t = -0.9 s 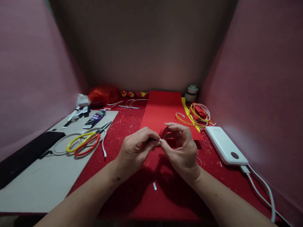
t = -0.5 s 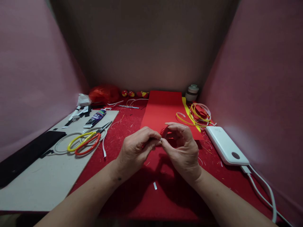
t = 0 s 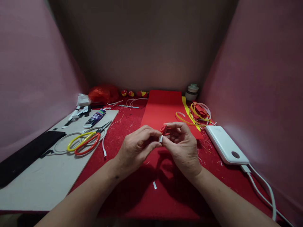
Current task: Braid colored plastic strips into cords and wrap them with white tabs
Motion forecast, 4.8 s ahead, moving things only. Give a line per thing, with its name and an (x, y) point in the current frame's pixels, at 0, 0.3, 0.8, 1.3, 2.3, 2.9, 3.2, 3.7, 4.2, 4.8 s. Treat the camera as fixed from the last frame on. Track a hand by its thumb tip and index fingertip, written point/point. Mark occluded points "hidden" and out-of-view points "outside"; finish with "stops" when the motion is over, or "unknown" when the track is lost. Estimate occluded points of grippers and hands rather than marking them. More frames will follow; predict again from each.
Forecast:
red fringed paper ring: (167, 134) (166, 135) (164, 135) (164, 135) (165, 134) (166, 132) (168, 131) (162, 132) (158, 136) (156, 136)
left hand: (160, 143)/(163, 140) (160, 136)/(156, 140) (161, 141)/(155, 146) (160, 141)/(154, 140) (158, 140)/(157, 144) (157, 142)/(159, 147) (162, 188)/(163, 192) (157, 139)/(159, 141) (155, 140)/(158, 141) (158, 140)/(152, 131)
right hand: (161, 138)/(169, 128) (161, 139)/(167, 128) (163, 139)/(164, 126) (161, 139)/(166, 123) (162, 139)/(167, 122) (162, 135)/(170, 122) (162, 134)/(171, 122) (160, 140)/(160, 125) (158, 143)/(155, 133) (157, 144)/(154, 134)

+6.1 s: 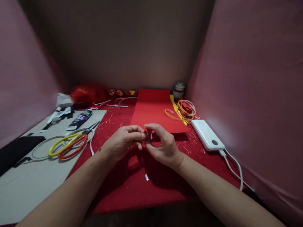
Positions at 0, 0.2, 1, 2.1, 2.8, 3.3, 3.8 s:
red fringed paper ring: (149, 135) (157, 128) hidden hidden hidden hidden (192, 163)
left hand: (148, 137)/(146, 137) (143, 124)/(143, 131) (150, 134)/(148, 141) (150, 129)/(147, 137) (147, 127)/(146, 134) (147, 127)/(146, 132) (149, 129)/(147, 132)
right hand: (147, 139)/(143, 128) (161, 132)/(157, 122) (190, 156)/(186, 135) (163, 155)/(162, 131) (168, 154)/(166, 129) (174, 139)/(174, 117) (198, 167)/(193, 151)

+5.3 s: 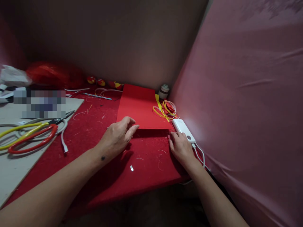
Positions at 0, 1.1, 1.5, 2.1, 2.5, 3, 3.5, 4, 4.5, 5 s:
yellow fringed strip: (160, 113) (156, 109) (181, 100) (172, 51) (130, 113) (137, 113) (140, 115) (130, 116) (131, 117) (134, 119)
left hand: (137, 127)/(135, 125) (133, 125)/(126, 133) (133, 125)/(130, 132) (138, 122)/(138, 121) (122, 106)/(123, 109) (117, 106)/(119, 106) (115, 107)/(118, 110) (125, 113)/(125, 115) (125, 112)/(128, 119) (131, 121)/(129, 123)
right hand: (170, 138)/(170, 135) (159, 115)/(156, 116) (182, 101)/(180, 101) (176, 79)/(176, 77) (144, 119)/(141, 121) (152, 120)/(151, 122) (154, 121)/(152, 122) (131, 119)/(129, 117) (132, 120)/(133, 124) (134, 121)/(134, 124)

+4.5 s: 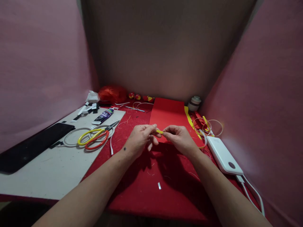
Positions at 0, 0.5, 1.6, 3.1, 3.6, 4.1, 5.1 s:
yellow fringed strip: (163, 132) (166, 134) (180, 132) (178, 130) stops
scissors with yellow and orange handles: (96, 137) (96, 137) (96, 137) hidden (137, 157) stops
left hand: (158, 126)/(160, 132) (162, 135)/(160, 136) (161, 136)/(161, 134) unknown
right hand: (163, 134)/(164, 137) (165, 135)/(164, 138) (165, 136)/(167, 136) (165, 141)/(165, 140) stops

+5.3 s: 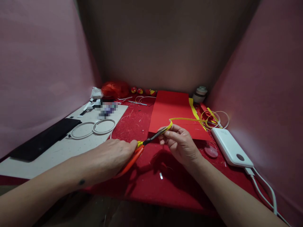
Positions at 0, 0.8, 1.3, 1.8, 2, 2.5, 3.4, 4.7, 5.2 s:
yellow fringed strip: (177, 119) (177, 120) (177, 120) (177, 119) (178, 125) (181, 126) (183, 129) (189, 136) (189, 137)
scissors with yellow and orange handles: (138, 147) (131, 139) (127, 135) (117, 138) stops
thin white tape roll: (104, 126) (104, 126) (104, 126) (104, 126) (104, 126) (104, 126) (101, 127) (141, 131) (145, 138)
right hand: (164, 133)/(165, 131) (165, 132)/(166, 130) (165, 131)/(167, 131) (163, 134)/(164, 133) (162, 134)/(163, 134) (162, 136)/(159, 132) (159, 140)/(156, 141) (157, 140)/(156, 135) (162, 137)/(159, 141)

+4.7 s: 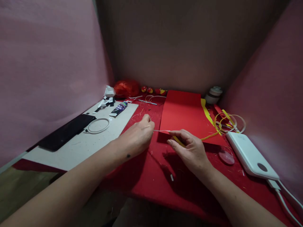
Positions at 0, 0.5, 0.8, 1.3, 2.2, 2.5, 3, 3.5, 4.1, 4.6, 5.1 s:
yellow fringed strip: (205, 139) (205, 139) (203, 141) (202, 140) (199, 141) (198, 141) (197, 142) (197, 143) (202, 143) stops
thin white tape roll: (152, 130) (156, 137) (152, 135) (136, 137) stops
left hand: (149, 131)/(151, 136) (150, 136)/(152, 139) (160, 139)/(162, 138) (165, 140)/(165, 143) (164, 149)/(166, 152) (165, 151)/(165, 154) (165, 152)/(167, 156) (167, 158)/(167, 160) (166, 149)/(168, 151) (166, 154)/(167, 149) (165, 144)/(165, 146)
right hand: (169, 140)/(169, 136) (174, 138)/(172, 142) (172, 140)/(170, 143) (172, 142)/(169, 138) (169, 150)/(167, 141) (168, 151)/(167, 143) (167, 152)/(166, 143) (167, 152)/(165, 143) (168, 150)/(167, 148) (173, 149)/(170, 152) (173, 147)/(170, 149)

